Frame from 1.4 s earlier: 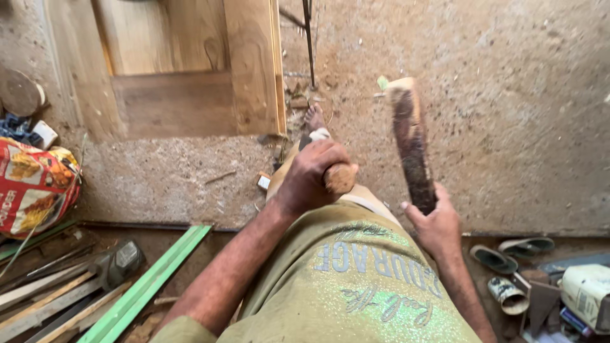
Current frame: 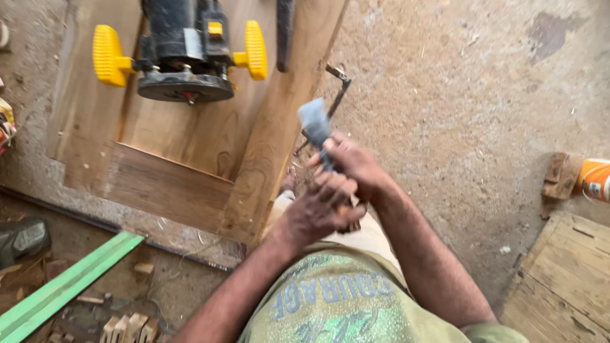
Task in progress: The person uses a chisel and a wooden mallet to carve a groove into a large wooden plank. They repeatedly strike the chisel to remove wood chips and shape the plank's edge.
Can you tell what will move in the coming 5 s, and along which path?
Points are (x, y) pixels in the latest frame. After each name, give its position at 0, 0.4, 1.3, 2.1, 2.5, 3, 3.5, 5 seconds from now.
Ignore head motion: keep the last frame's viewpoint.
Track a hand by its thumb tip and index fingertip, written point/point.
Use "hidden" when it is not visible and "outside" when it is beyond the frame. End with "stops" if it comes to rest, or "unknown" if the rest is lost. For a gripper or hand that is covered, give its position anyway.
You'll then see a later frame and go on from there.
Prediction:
wide chisel with wooden handle: (327, 152) (365, 88) (318, 130) (298, 180) (322, 145) (282, 220) (295, 189) (361, 294)
left hand: (350, 206)/(355, 203) (264, 149)/(233, 125) (249, 148)/(232, 129) (250, 141)/(236, 122) (237, 143)/(231, 122) (238, 141)/(231, 120) (236, 133)/(226, 113) (305, 197)/(305, 167)
right hand: (330, 143)/(319, 142) (362, 73)/(361, 79) (322, 130)/(328, 130) (306, 184)/(311, 180) (323, 152)/(333, 151) (287, 221)/(298, 207) (295, 198)/(302, 198) (361, 287)/(355, 292)

